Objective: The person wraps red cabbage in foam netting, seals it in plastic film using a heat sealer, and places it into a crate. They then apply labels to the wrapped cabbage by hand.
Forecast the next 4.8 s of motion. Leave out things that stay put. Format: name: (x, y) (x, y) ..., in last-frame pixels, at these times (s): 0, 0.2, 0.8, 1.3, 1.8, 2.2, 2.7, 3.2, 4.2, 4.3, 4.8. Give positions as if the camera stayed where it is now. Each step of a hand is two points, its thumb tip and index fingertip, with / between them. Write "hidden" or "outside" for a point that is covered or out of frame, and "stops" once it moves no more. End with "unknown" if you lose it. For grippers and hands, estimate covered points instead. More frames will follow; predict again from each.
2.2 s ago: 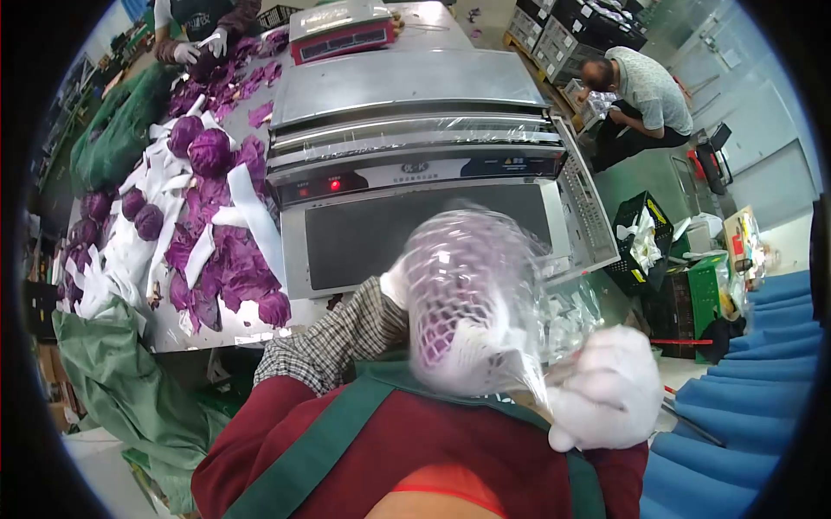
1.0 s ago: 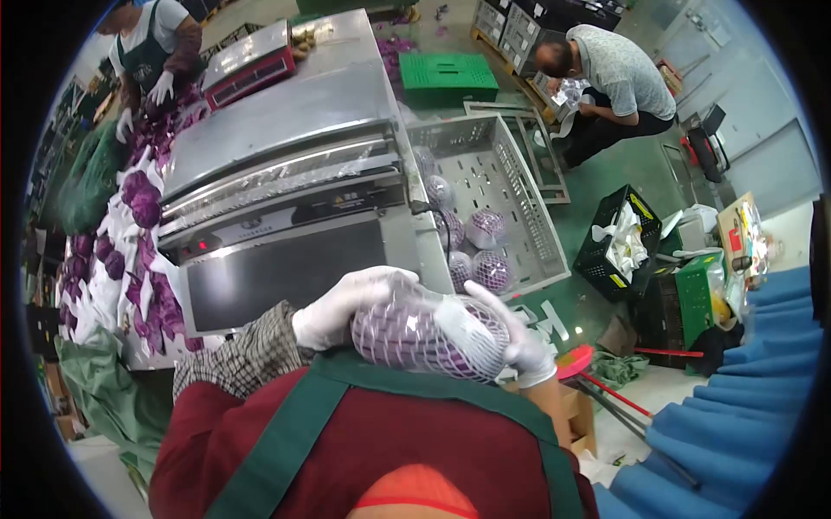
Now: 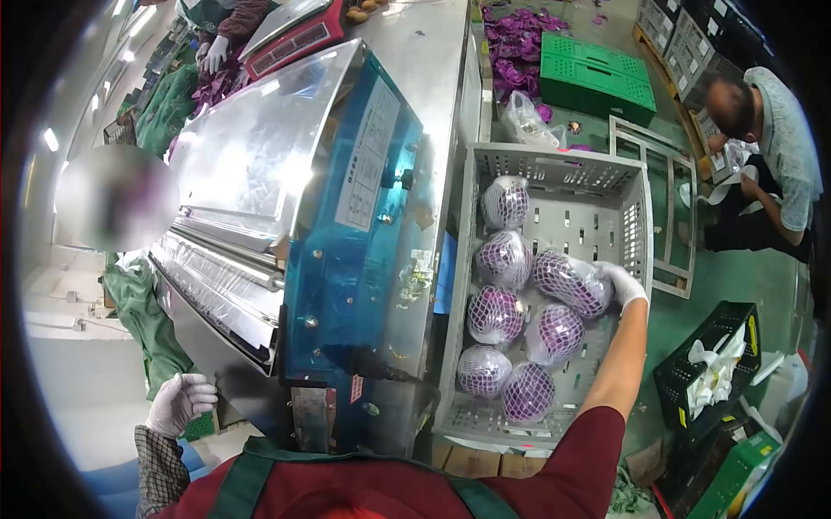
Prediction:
small red cabbage: (156, 221) (156, 221) (156, 221) (156, 221) (156, 221) (156, 221) (156, 221) (156, 221) (131, 235) (125, 246) (155, 269)
white foam net sleeve: hidden hidden hidden hidden hidden (87, 246) (128, 265) (131, 229) (133, 248) (127, 256) (160, 273)
left hand: (177, 374)/(200, 380) (177, 376)/(200, 387) (155, 341)/(166, 345) (141, 254)/(142, 254) (127, 237)/(128, 232) (85, 245)/(85, 242) (127, 239)/(130, 232) (130, 237)/(132, 236) (132, 245)/(135, 242) (130, 246)/(134, 248) (140, 204)/(136, 190)
right hand: (598, 276)/(589, 265) (560, 250)/(567, 248) (572, 258)/(570, 266) (96, 391)/(125, 378) (84, 265)/(90, 260) (80, 228)/(83, 223) (121, 232)/(124, 223) (128, 204)/(129, 204) (135, 230)/(137, 227) (125, 235)/(130, 235) (156, 247)/(166, 251)

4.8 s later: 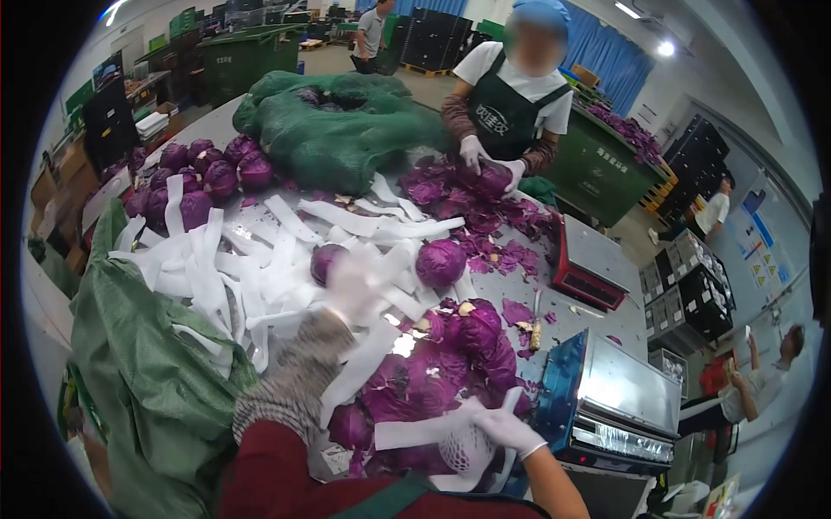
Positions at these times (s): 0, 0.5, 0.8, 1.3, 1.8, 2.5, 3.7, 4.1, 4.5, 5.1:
small red cabbage: (465, 448) (454, 467) (446, 482) (446, 480) (461, 474) (436, 467) (429, 478) (425, 485) (412, 493) (435, 486)
small red cabbage: (328, 263) (421, 321) (471, 435) (462, 441) (489, 441) (469, 443) (472, 479) (461, 498) (445, 503) (475, 483)
white foam net sleeve: (465, 452) (450, 471) (454, 488) (456, 471) (482, 467) (457, 458) (436, 482) (437, 485) (429, 490) (455, 479)
left hand: (390, 299)/(382, 261) (436, 341)/(430, 294) (478, 443)/(484, 406) (475, 440)/(481, 410) (456, 465)/(457, 465) (446, 488)/(429, 443) (438, 492)/(427, 451) (432, 504)/(420, 463) (415, 513)/(407, 467) (440, 505)/(434, 472)
right hand: (476, 419)/(471, 423) (454, 470)/(444, 468) (468, 480)/(469, 478) (492, 430)/(490, 427) (523, 418)/(503, 420) (482, 439)/(480, 422) (478, 491)/(485, 457) (471, 506)/(485, 469) outside/(467, 482) (470, 492)/(505, 458)

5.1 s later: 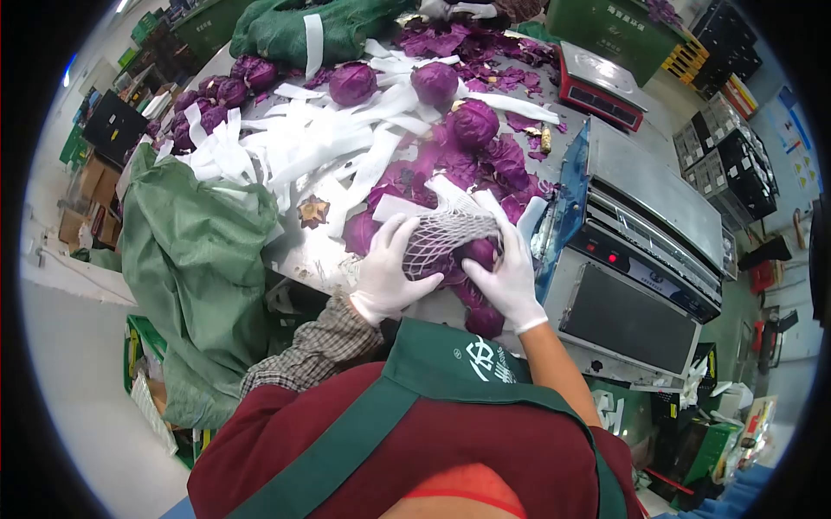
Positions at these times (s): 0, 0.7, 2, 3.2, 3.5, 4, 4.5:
small red cabbage: (426, 249) (421, 225) (667, 135) (676, 167) (676, 169) (684, 173) (683, 173)
small red cabbage: (475, 253) (464, 227) (715, 166) (687, 207) stops
white foam net sleeve: (445, 236) (433, 213) (695, 138) (682, 189) stops
loose red cabbage leaf: hidden hidden hidden (656, 250) (699, 182) (667, 153) (667, 153)
left hand: (435, 275)/(415, 218) (432, 244)/(395, 205) (686, 169)/(702, 120) (693, 176)/(687, 148) (697, 171)/(688, 151) (695, 171)/(686, 153) (687, 169)/(672, 153)
right hand: (470, 265)/(499, 213) (466, 206)/(469, 202) (698, 174)/(741, 160) (715, 268)/(717, 235) (754, 195)/(754, 191) (704, 224)/(707, 186) (744, 253)/(741, 253)

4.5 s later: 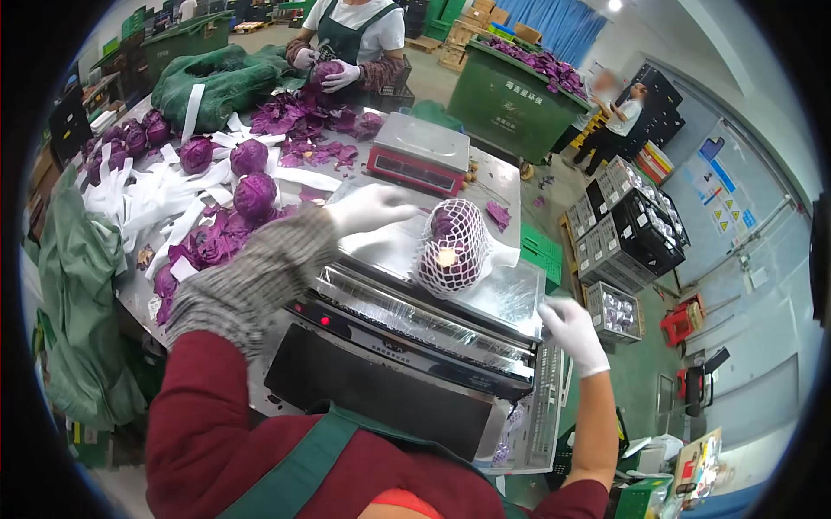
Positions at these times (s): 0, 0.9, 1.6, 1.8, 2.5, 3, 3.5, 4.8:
small red cabbage: (456, 227) (456, 227) (437, 285) (388, 394) (355, 412) (336, 448) (265, 513) (545, 369)
small red cabbage: (449, 263) (449, 263) (446, 315) (373, 437) (341, 460) (338, 495) outside (559, 379)
white foam net sleeve: (453, 247) (453, 247) (442, 300) (381, 417) (347, 435) (337, 472) outside (553, 374)
clear plastic film sheet: hidden (477, 227) (448, 309) (384, 410) (339, 428) (373, 481) outside (553, 374)
left hand: (409, 212)/(405, 200) (419, 182)/(424, 191) (429, 341)/(449, 275) (391, 380)/(373, 413) (234, 358)/(241, 375) (365, 465)/(364, 462) (262, 510)/outside (462, 428)/(447, 414)
right hand: (541, 309)/(545, 309) (531, 219)/(523, 220) (478, 329)/(484, 299) (434, 398)/(414, 411) (475, 463)/(462, 469) (429, 497)/(421, 506) (338, 487)/(339, 486) (567, 376)/(567, 372)

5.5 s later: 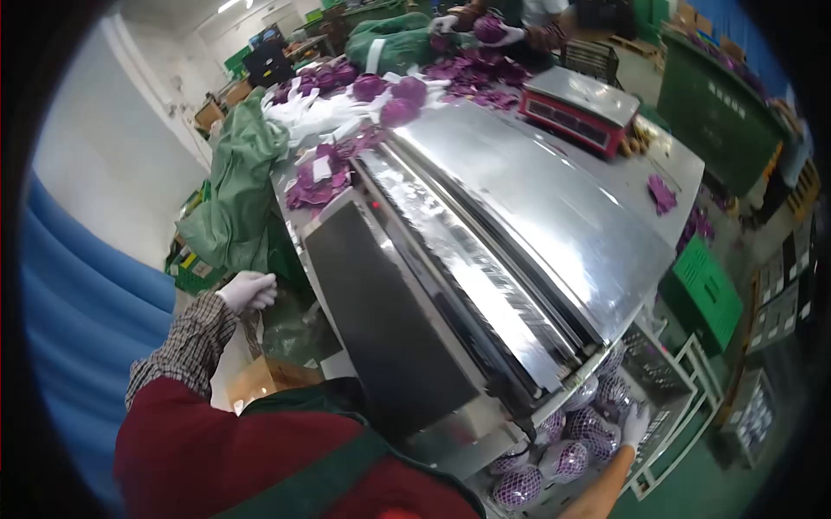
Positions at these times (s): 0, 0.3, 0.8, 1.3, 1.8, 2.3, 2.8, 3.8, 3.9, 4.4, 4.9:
large red cabbage: (399, 114) (399, 114) (399, 114) (399, 114) (399, 114) (399, 114) (399, 114) (295, 95) (293, 97) (310, 103) (494, 148)
white foam net sleeve: hidden hidden (342, 138) (301, 110) (311, 126) (335, 126) (367, 96) (310, 96) (306, 101) (327, 109) (500, 152)
left hand: (271, 275)/(272, 287) (276, 206)/(278, 212) (324, 145)/(323, 147) (292, 111)/(299, 97) (321, 90)/(329, 91) (339, 97)/(342, 99) (347, 75)/(356, 78) (295, 112)/(310, 91) (299, 109)/(317, 98) (294, 124)/(332, 104) (472, 104)/(471, 135)
right hand: (637, 406)/(648, 407) (697, 418)/(687, 420) (356, 169)/(381, 192) (297, 85)/(306, 84) (323, 87)/(328, 85) (340, 106)/(347, 112) (376, 94)/(381, 97) (322, 52)/(312, 60) (306, 63)/(295, 71) (332, 98)/(342, 100) (505, 108)/(527, 115)

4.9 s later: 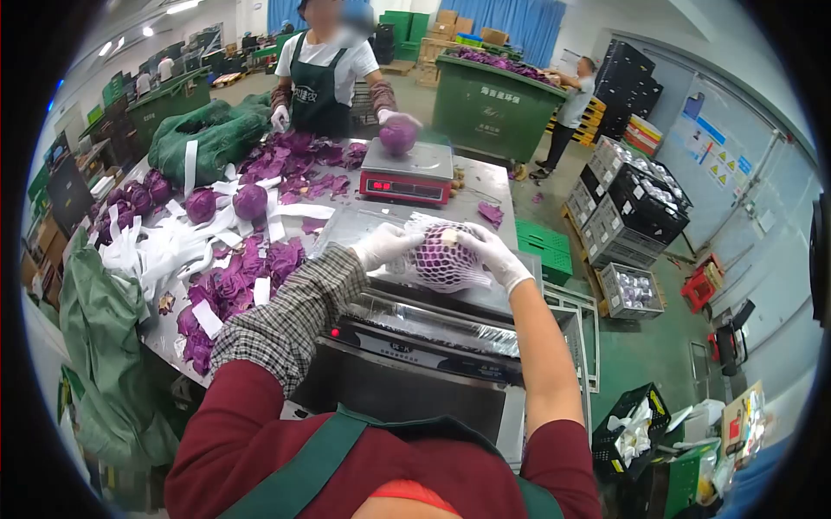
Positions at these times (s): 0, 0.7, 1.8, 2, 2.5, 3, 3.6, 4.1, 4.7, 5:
large red cabbage: (444, 256) (446, 252) (387, 386) (383, 395) (372, 440) (355, 489) (545, 469) (562, 438) hidden hidden
white foam net sleeve: (444, 256) (439, 248) (385, 386) (380, 396) (358, 438) (355, 489) (546, 468) (562, 438) hidden hidden
clear plastic film sheet: hidden (426, 318) (397, 356) (388, 386) (356, 437) (357, 486) (550, 468) (562, 437) hidden hidden
left hand: (422, 229)/(416, 249) (345, 291)/(323, 294) (383, 341)/(385, 372) (364, 353)/(384, 389) (276, 384)/(273, 395) (378, 460)/(373, 453) (536, 436)/(543, 454) (462, 420)/(462, 424) (176, 293)/(177, 294) (165, 259)/(165, 251)
right hand: (460, 231)/(456, 225) (507, 333)/(523, 339) (428, 355)/(411, 365) (432, 419)/(425, 405) (484, 432)/(471, 447) (383, 460)/(375, 456) (564, 488)/(578, 442) (567, 424)/(577, 426) (584, 393)/(586, 395) (526, 380)/(529, 374)

